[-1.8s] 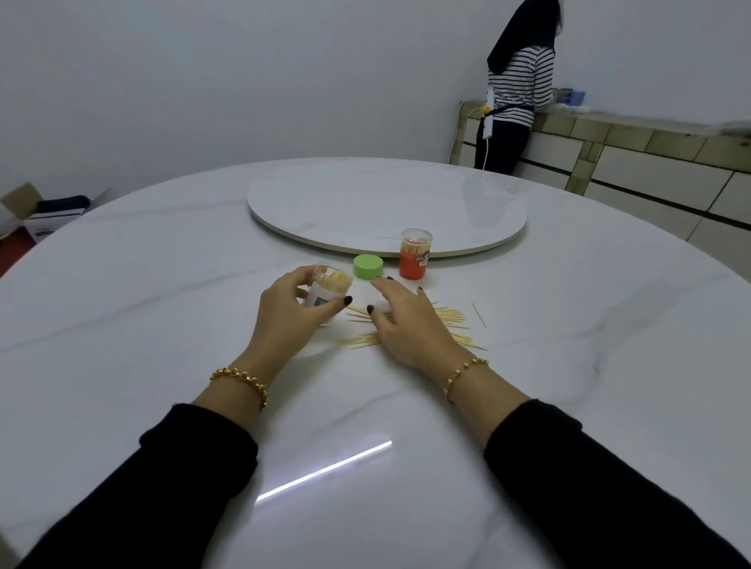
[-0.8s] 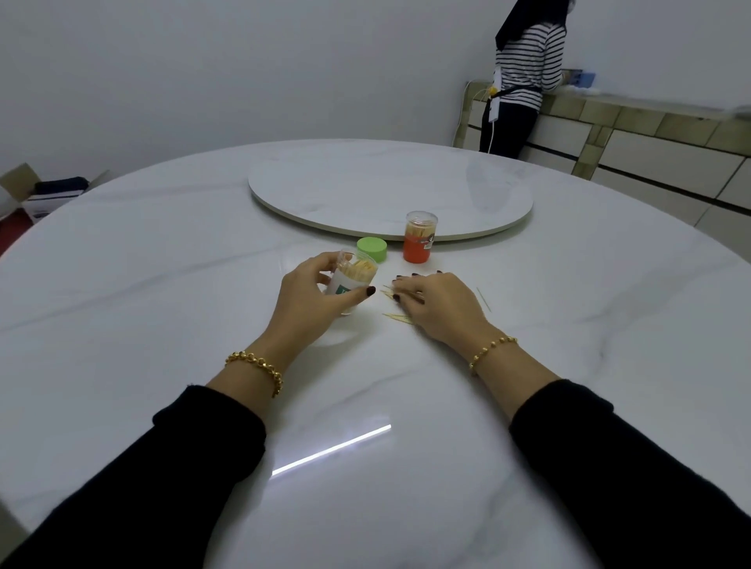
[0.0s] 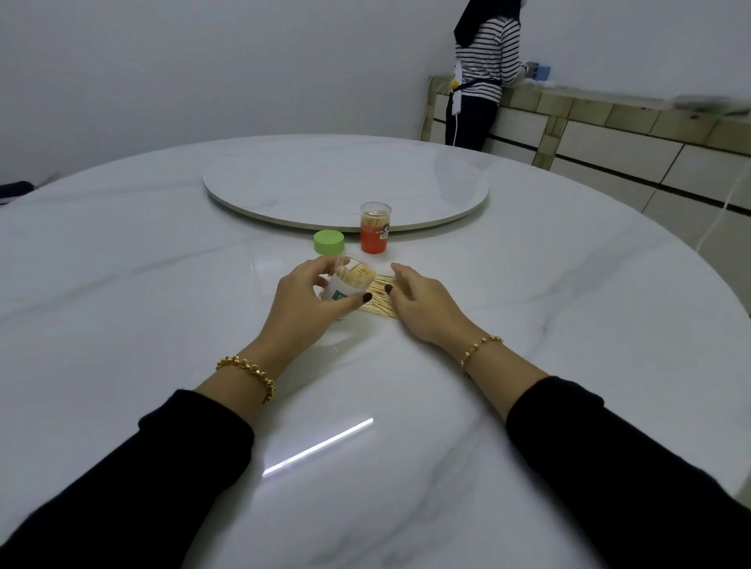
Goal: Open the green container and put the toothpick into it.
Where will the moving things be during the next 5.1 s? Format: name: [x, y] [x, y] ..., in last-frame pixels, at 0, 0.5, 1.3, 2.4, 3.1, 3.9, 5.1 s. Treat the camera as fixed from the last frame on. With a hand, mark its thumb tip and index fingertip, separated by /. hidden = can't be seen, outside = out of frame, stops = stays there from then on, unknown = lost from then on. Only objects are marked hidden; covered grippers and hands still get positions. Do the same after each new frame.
clear toothpick container with green label: [347, 283] [342, 282] [329, 276] [334, 281] [333, 276] [320, 267] [329, 272]
pile of loose toothpicks: [381, 298] [377, 299] [365, 289] stops
small bunch of toothpicks: hidden hidden [390, 263] [344, 271] [342, 265] hidden hidden
left hand: [365, 292]/[348, 259] [360, 290]/[343, 255] [349, 282]/[329, 251] [352, 293]/[340, 256] [351, 286]/[338, 251] [343, 273]/[323, 247] [348, 282]/[330, 249]
right hand: [391, 285]/[394, 264] [383, 281]/[384, 279] [402, 265]/[393, 265] [362, 285]/[340, 258] [363, 249]/[336, 246] [359, 253]/[324, 240] [410, 259]/[394, 263]

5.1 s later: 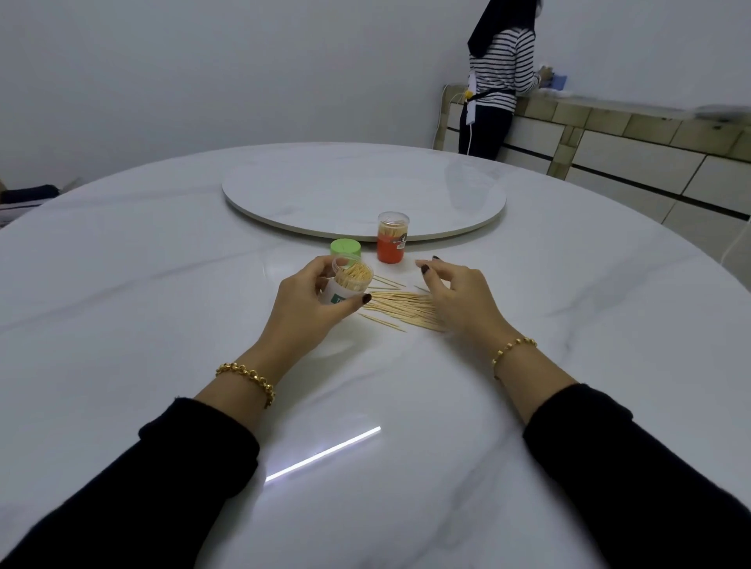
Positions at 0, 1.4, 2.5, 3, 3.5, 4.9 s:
small bunch of toothpicks: hidden [410, 286] [404, 257] [375, 275] [361, 279] [366, 275]
left hand: [367, 293]/[349, 259] [361, 290]/[343, 260] [368, 296]/[353, 265] [372, 301]/[357, 265] [371, 306]/[360, 272] [368, 300]/[353, 269]
right hand: [429, 270]/[412, 273] [425, 282]/[412, 273] [422, 265]/[410, 264] [407, 273]/[390, 270] [392, 296]/[372, 283] [389, 288]/[363, 227]

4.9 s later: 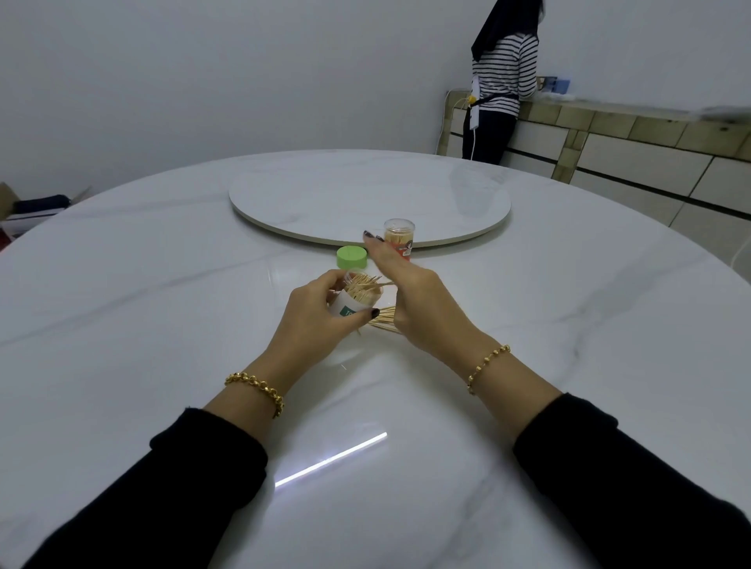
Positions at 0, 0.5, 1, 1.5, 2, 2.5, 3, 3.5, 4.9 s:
small bunch of toothpicks: hidden hidden hidden hidden hidden [401, 310] [402, 298] [391, 278] [373, 279]
left hand: [375, 308]/[360, 277] [374, 300]/[355, 271] [369, 309]/[366, 272] [371, 294]/[355, 264] [369, 300]/[350, 268] [364, 298]/[344, 267] [366, 301]/[347, 270] [378, 312]/[365, 280] [374, 304]/[356, 272]
right hand: [396, 295]/[370, 235] [402, 272]/[393, 256] [367, 291]/[354, 252] [379, 282]/[362, 253] [416, 270]/[387, 277] [416, 309]/[407, 304] [419, 294]/[411, 297] [416, 276]/[402, 272] [403, 274]/[397, 254]

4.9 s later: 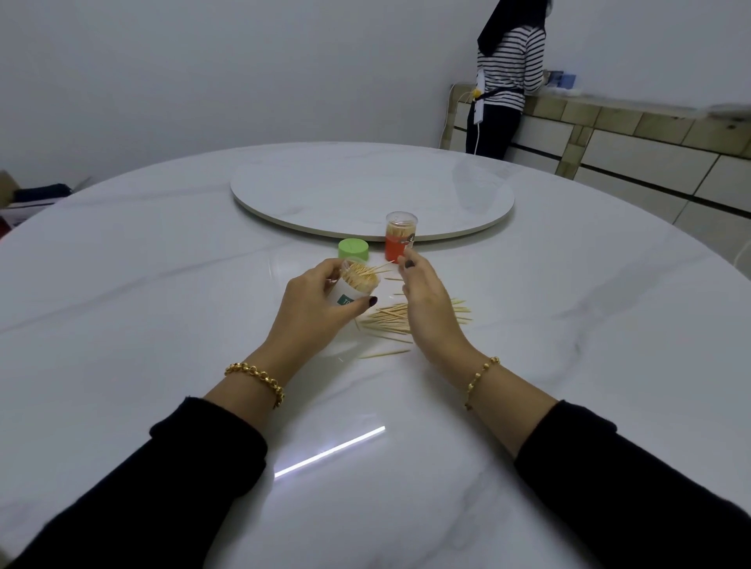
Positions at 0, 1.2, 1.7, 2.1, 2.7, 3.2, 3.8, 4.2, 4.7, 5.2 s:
clear toothpick container with green label: [352, 286] [351, 287] [352, 286] [353, 287] [365, 291] [354, 284] [334, 280] [325, 278] [343, 284] [347, 286]
small bunch of toothpicks: hidden hidden [389, 302] [389, 300] [402, 231] [373, 261] hidden hidden hidden hidden
left hand: [376, 296]/[358, 264] [373, 298]/[355, 264] [373, 298]/[354, 265] [372, 299]/[354, 266] [387, 303]/[372, 271] [378, 291]/[359, 264] [358, 287]/[338, 262] [347, 285]/[327, 261] [365, 292]/[346, 265] [369, 294]/[351, 267]
right hand: [405, 267]/[399, 246] [401, 283]/[397, 281] [393, 310]/[393, 294] [405, 290]/[400, 290] [401, 226]/[393, 221] [395, 253]/[389, 226] [382, 270]/[370, 246] [351, 309]/[356, 281] [397, 293]/[389, 293] [401, 288]/[396, 292]

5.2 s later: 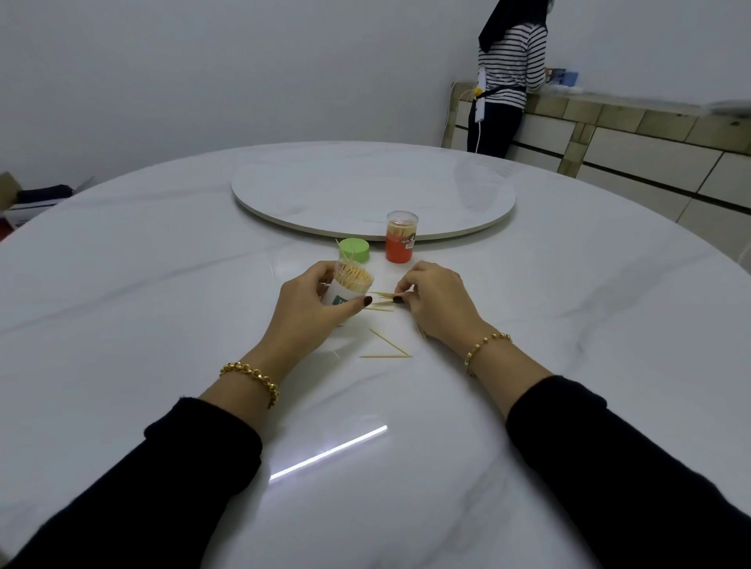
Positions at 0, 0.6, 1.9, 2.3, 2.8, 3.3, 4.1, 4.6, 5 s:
pile of loose toothpicks: [396, 320] [396, 320] [396, 320] [396, 320] [396, 320] [396, 320] [403, 303] [391, 300] [451, 307]
small bunch of toothpicks: [386, 296] [405, 221] [372, 265] hidden hidden hidden hidden hidden hidden
right hand: [402, 288]/[397, 292] [400, 228]/[396, 228] [387, 248]/[368, 225] [374, 271]/[347, 253] [393, 262]/[361, 258] [387, 297]/[380, 272] [401, 307]/[418, 277] [392, 312]/[400, 281] [399, 291]/[400, 292]

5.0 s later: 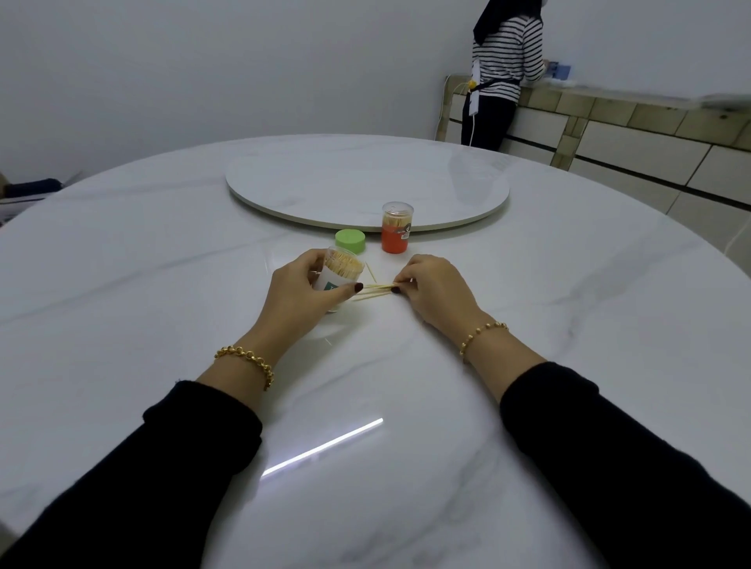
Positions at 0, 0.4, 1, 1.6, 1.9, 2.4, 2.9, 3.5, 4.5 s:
clear toothpick container with green label: [338, 273] [341, 273] [363, 281] [359, 278] stops
pile of loose toothpicks: [375, 292] [375, 292] [375, 292] [375, 292] [375, 292] [375, 292] [375, 292] [394, 290] [401, 289]
small bunch of toothpicks: [385, 285] [398, 252] [383, 221] [370, 252] [359, 264] hidden hidden hidden hidden
left hand: [359, 281]/[341, 253] [363, 283]/[345, 254] [385, 291]/[370, 260] [382, 288]/[368, 259] [377, 290]/[368, 261] stops
right hand: [396, 281]/[397, 281] [404, 258]/[402, 259] [373, 226]/[364, 228] [383, 226]/[362, 221] [369, 244]/[349, 220] [371, 245]/[350, 223] [427, 301]/[430, 269] [404, 296]/[405, 286] [406, 258]/[406, 263]

